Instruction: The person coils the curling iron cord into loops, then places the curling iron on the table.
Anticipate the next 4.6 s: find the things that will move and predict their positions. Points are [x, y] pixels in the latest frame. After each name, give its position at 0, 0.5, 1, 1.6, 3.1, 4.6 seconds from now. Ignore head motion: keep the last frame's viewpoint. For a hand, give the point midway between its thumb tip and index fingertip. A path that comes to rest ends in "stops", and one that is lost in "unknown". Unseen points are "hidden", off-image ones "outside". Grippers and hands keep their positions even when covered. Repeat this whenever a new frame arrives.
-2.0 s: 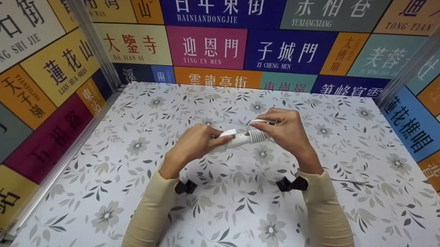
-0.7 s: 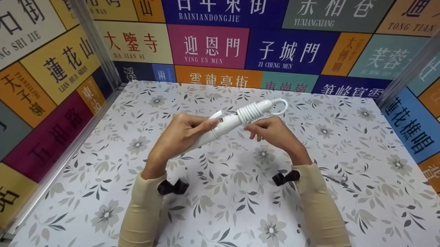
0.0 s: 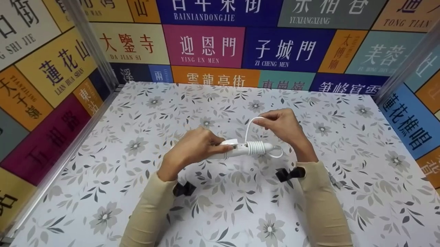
white curling iron with cord: [235, 150] [232, 146] [225, 131] [220, 117] [225, 121] [224, 141]
left hand: [233, 146] [230, 145] [224, 131] [215, 114] [220, 118] [223, 139]
right hand: [258, 117] [253, 117] [250, 115] [247, 117] [252, 123] [243, 129]

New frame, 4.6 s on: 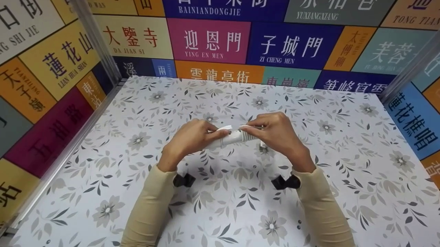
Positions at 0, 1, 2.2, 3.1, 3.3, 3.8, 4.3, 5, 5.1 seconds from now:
white curling iron with cord: [228, 138] [222, 111] [225, 116] [231, 149] [231, 149] [230, 137] [225, 123] [221, 114] [222, 114]
left hand: [227, 135] [217, 106] [221, 113] [228, 146] [227, 146] [230, 133] [223, 118] [217, 110] [218, 110]

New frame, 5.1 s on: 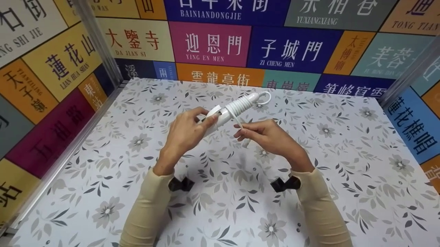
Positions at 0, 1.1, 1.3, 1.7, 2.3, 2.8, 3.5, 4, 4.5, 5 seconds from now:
white curling iron with cord: [222, 117] [230, 138] [231, 145] [230, 153] [232, 148] [227, 136] [224, 121] [223, 122] [226, 125] [230, 129]
left hand: [219, 112] [229, 131] [231, 138] [230, 147] [230, 145] [226, 132] [222, 117] [224, 118] [227, 123] [229, 127]
right hand: [242, 127] [252, 134] [251, 136] [247, 138] [243, 134] [241, 128] [240, 123] [237, 124] [238, 120] [241, 126]

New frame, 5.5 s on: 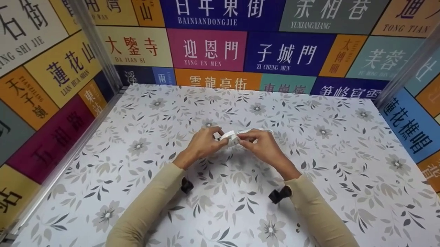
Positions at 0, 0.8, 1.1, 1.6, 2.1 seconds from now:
white curling iron with cord: [230, 139] [230, 147] stops
right hand: [242, 137] [250, 136] [252, 139] stops

